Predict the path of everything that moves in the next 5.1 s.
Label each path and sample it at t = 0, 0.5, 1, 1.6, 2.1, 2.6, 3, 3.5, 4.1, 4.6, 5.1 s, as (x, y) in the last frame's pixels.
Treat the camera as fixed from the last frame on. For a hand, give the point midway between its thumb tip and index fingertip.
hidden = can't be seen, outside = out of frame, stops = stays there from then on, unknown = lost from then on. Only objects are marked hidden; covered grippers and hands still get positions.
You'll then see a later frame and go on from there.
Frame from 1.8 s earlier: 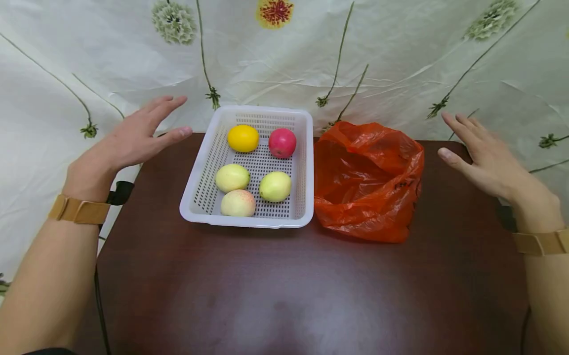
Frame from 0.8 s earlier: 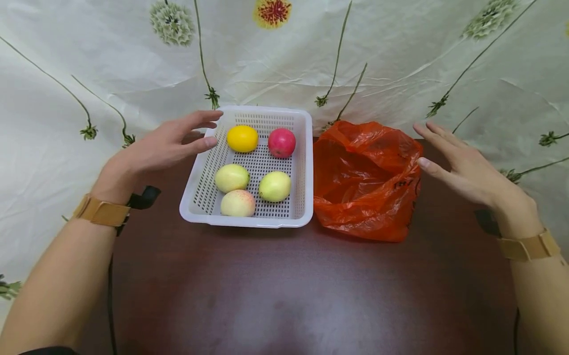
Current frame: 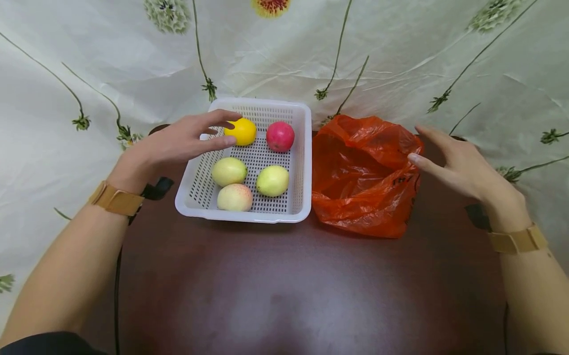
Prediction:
left hand: (226, 132) (236, 137) (250, 147) (260, 153) (269, 165) (272, 172) (272, 179) stops

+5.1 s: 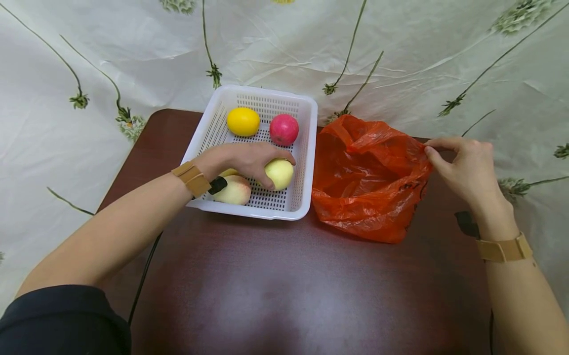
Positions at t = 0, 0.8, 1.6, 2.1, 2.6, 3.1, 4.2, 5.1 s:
pale yellow-green fruit: (277, 174) (278, 165) (283, 162) (291, 164) (305, 165) (323, 171) (351, 182) (364, 186)
left hand: (273, 177) (275, 168) (281, 165) (289, 166) (303, 168) (321, 172) (349, 184) (361, 188)
right hand: (414, 147) (415, 147) (420, 149) (423, 151) (424, 153) (423, 154) stops

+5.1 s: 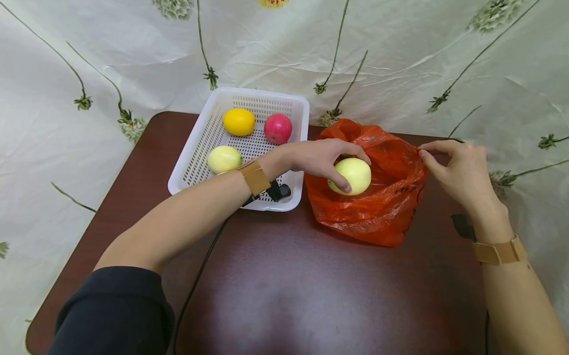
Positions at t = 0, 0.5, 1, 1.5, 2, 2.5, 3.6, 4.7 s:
pale yellow-green fruit: (349, 177) (355, 181) (363, 182) (371, 187) (377, 192) (384, 200) (373, 204) (370, 205)
left hand: (348, 179) (353, 183) (361, 183) (368, 187) (375, 193) (380, 200) (371, 203) (365, 207)

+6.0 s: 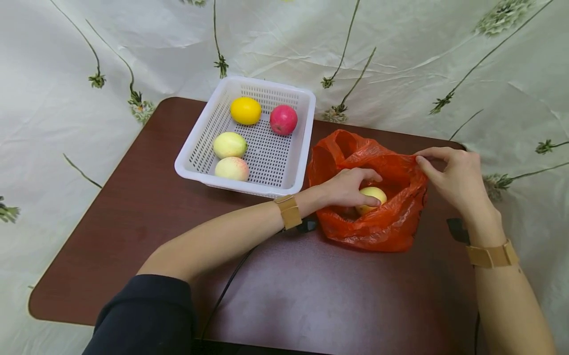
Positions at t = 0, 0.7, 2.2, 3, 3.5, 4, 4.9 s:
left hand: (369, 192) (365, 193) (331, 172) (310, 148) (289, 128) (273, 114) (264, 107)

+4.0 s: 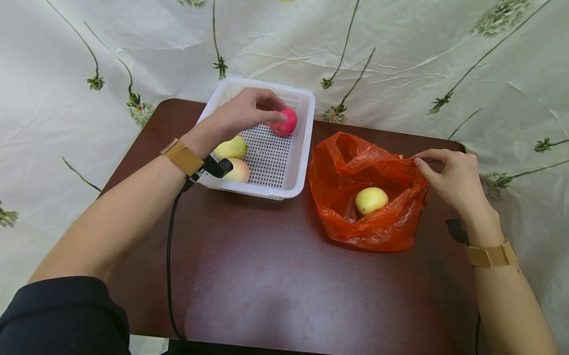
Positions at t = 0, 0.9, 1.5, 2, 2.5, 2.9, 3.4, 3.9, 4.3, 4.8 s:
left hand: (274, 114) (264, 108) (268, 105) (271, 105) (273, 106) (275, 108) (277, 111) (278, 115) (279, 119) (280, 121)

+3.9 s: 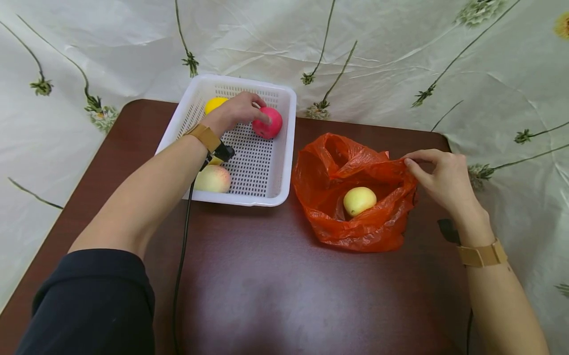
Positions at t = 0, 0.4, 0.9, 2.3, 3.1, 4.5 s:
left hand: (257, 114) (258, 118) (260, 120) (255, 116) (255, 115) (269, 119)

